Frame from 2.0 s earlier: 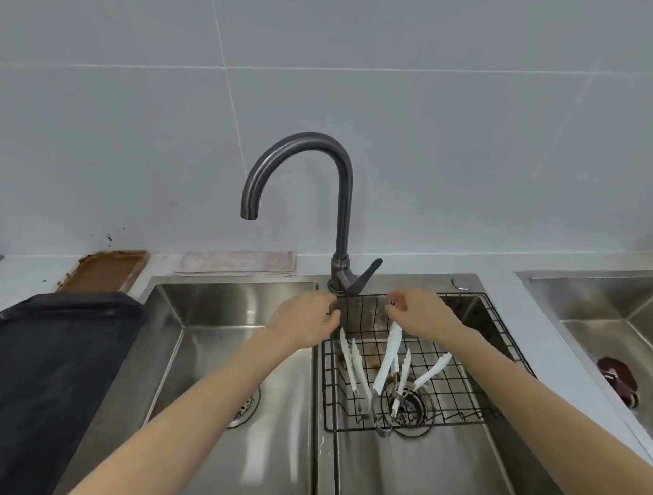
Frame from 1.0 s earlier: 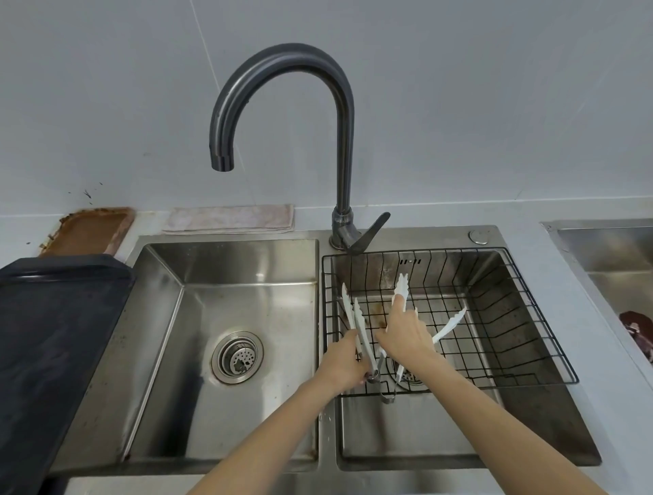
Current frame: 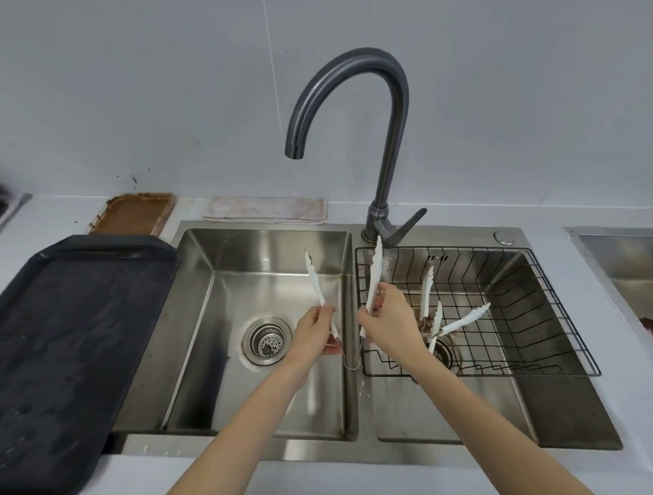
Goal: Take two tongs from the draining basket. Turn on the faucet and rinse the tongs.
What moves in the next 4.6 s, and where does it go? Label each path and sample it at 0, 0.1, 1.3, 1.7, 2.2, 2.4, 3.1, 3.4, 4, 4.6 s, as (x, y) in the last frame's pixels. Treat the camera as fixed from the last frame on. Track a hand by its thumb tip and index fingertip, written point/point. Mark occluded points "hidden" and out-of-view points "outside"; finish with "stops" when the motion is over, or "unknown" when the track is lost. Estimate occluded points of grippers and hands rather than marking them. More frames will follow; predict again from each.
white tongs with metal hinge: (347, 301) (335, 300) (283, 256) (284, 252) (282, 254) (282, 255) (272, 302) (269, 314) (264, 322) (261, 315)
left hand: (329, 302)/(339, 311) (317, 299)/(327, 307) (278, 268)/(280, 273) (275, 265)/(279, 271) (275, 266)/(280, 273) (274, 266)/(280, 273) (265, 317)/(276, 323) (264, 336)/(274, 342) (243, 308)/(246, 311) (261, 289)/(252, 278)
right hand: (359, 308)/(368, 290) (348, 305)/(355, 286) (401, 216)/(424, 218) (411, 217)/(416, 217) (410, 223)/(412, 224) (409, 225)/(414, 227) (288, 275)/(291, 281) (279, 289)/(279, 294) (281, 289)/(282, 298) (280, 298)/(271, 305)

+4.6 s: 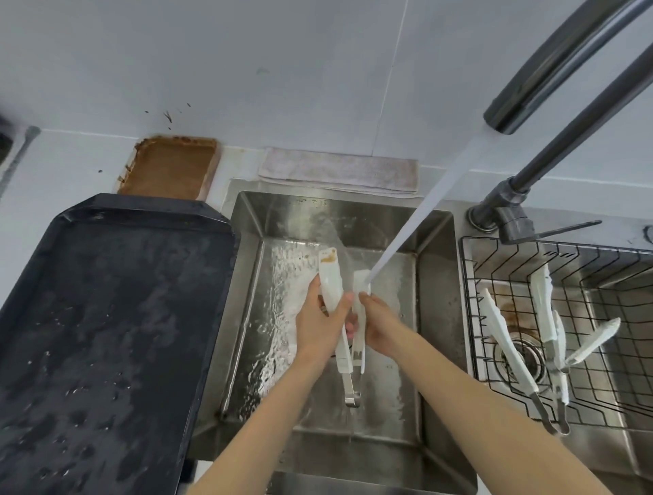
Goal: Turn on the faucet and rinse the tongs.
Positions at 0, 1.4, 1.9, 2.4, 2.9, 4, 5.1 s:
white tongs with metal hinge: (346, 322) (386, 338) (394, 309) (384, 297) (338, 298) (360, 318) (351, 326)
left hand: (348, 290)/(331, 269) (355, 263)/(373, 295) (362, 282)/(350, 285) (380, 281)/(385, 271) (299, 238)/(317, 250) (345, 246)/(352, 245) (338, 297)/(336, 290)
right hand: (360, 293)/(344, 296) (408, 311)/(417, 301) (399, 270)/(413, 248) (387, 275)/(399, 255) (359, 257)/(355, 262) (384, 288)/(367, 296) (376, 303)/(369, 303)

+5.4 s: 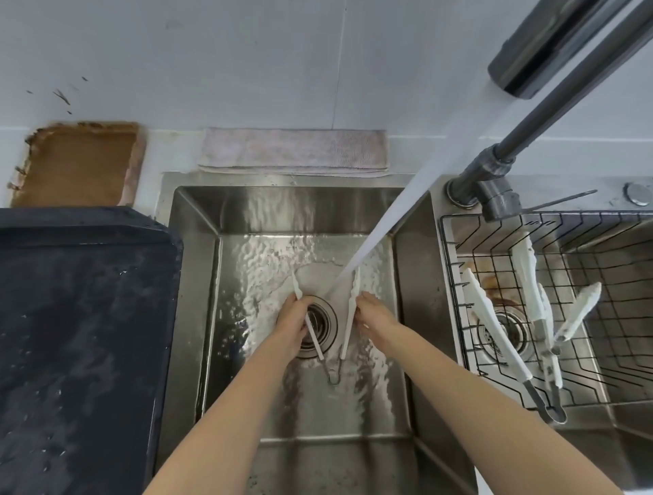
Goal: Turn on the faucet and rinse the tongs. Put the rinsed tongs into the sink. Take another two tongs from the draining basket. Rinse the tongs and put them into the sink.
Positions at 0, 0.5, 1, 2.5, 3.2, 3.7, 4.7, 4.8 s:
white tongs with metal hinge: (552, 305) (552, 305) (552, 305) (568, 299) (501, 326) (390, 328) (369, 323) (369, 320)
left hand: (314, 300)/(312, 295) (323, 304)/(305, 289) (397, 307)/(390, 254) (557, 331)/(550, 309) (482, 347)/(458, 297) (343, 317)/(348, 308) (346, 258)/(371, 280) (349, 258)/(360, 272)
right hand: (352, 297)/(353, 293) (356, 313)/(368, 289) (438, 315)/(437, 266) (575, 306)/(571, 293) (516, 342)/(516, 316) (410, 338)/(405, 311) (378, 347)/(404, 291) (375, 343)/(405, 288)

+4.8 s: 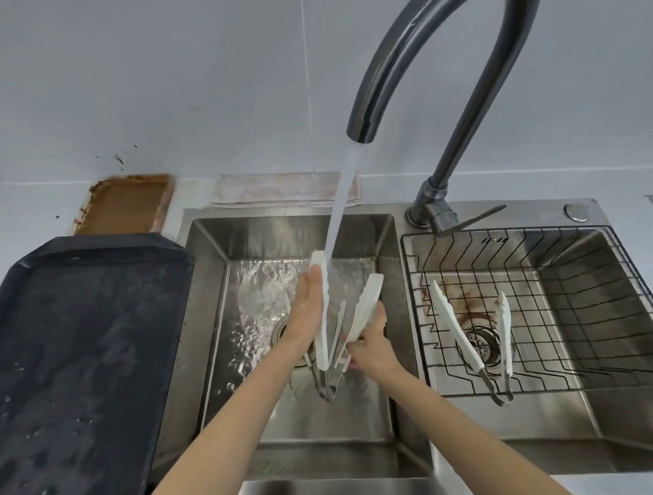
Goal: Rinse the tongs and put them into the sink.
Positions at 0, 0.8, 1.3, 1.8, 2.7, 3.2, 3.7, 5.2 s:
white tongs with metal hinge: (341, 319) (353, 310) (319, 314) (289, 316) (338, 319) (322, 349) (316, 358) (317, 350)
left hand: (316, 262)/(331, 278) (328, 256)/(337, 255) (292, 248)/(294, 263) (252, 250)/(259, 276) (339, 252)/(338, 245) (299, 327)/(290, 302) (293, 328)/(280, 320) (353, 303)/(352, 284)
right hand: (348, 341)/(375, 295) (345, 333)/(365, 311) (344, 272)/(339, 269) (325, 262)/(312, 270) (363, 267)/(350, 275) (353, 300)/(347, 312) (349, 315)/(346, 329) (408, 294)/(405, 268)

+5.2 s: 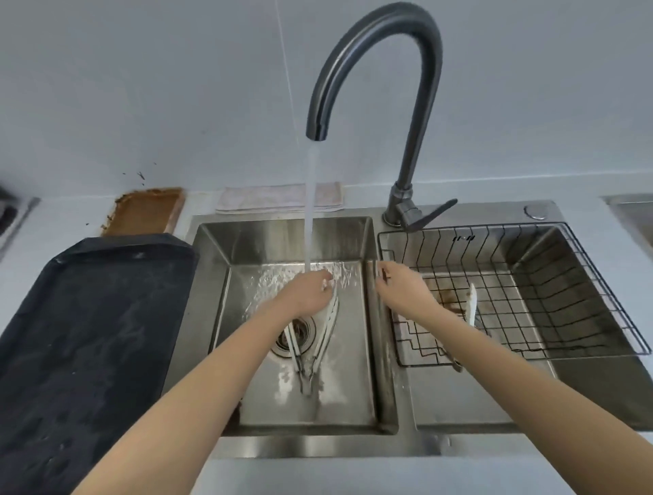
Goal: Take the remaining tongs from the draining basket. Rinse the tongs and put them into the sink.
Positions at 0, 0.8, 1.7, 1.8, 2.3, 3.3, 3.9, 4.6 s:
white tongs with metal hinge: (452, 322) (448, 318) (413, 288) (390, 287) (334, 297) (323, 303) (289, 315) (305, 304)
left hand: (329, 284)/(331, 271) (441, 319)/(428, 311) (414, 314)/(378, 275) (395, 314)/(353, 278) (333, 314)/(320, 303) (319, 283)/(315, 274) (254, 292)/(265, 289) (279, 297)/(289, 297)
right hand: (376, 275)/(377, 256) (460, 320)/(470, 300) (422, 298)/(436, 265) (403, 297)/(415, 262) (337, 296)/(346, 257) (322, 325)/(318, 326) (299, 278)/(308, 264) (307, 242)/(311, 250)

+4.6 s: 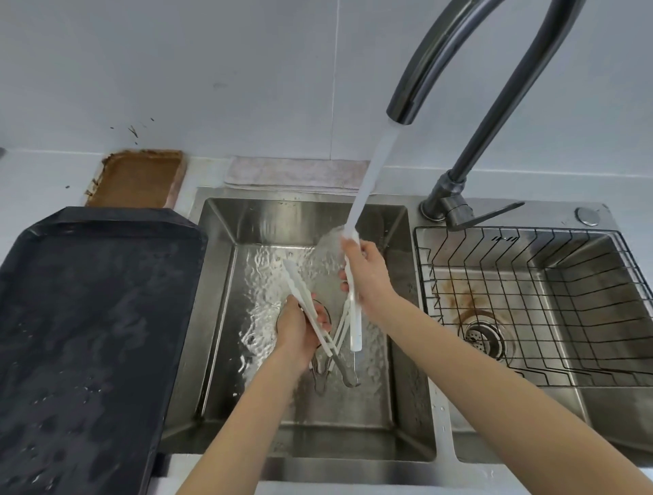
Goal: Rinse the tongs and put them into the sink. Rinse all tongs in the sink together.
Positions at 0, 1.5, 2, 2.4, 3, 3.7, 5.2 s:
white tongs with metal hinge: (332, 306) (327, 309) (321, 347) (318, 358) (321, 350) (321, 350) (320, 365)
left hand: (302, 296)/(316, 299) (312, 289)/(295, 278) (300, 340)/(294, 313) (298, 356)/(287, 332) (302, 350)/(296, 327) (298, 345)/(294, 337) (303, 305)/(296, 282)
right hand: (342, 237)/(344, 246) (335, 315)/(334, 327) (333, 351)/(332, 359) (337, 364)/(332, 369) (336, 360)/(340, 359) (341, 350)/(346, 351) (354, 314)/(358, 293)

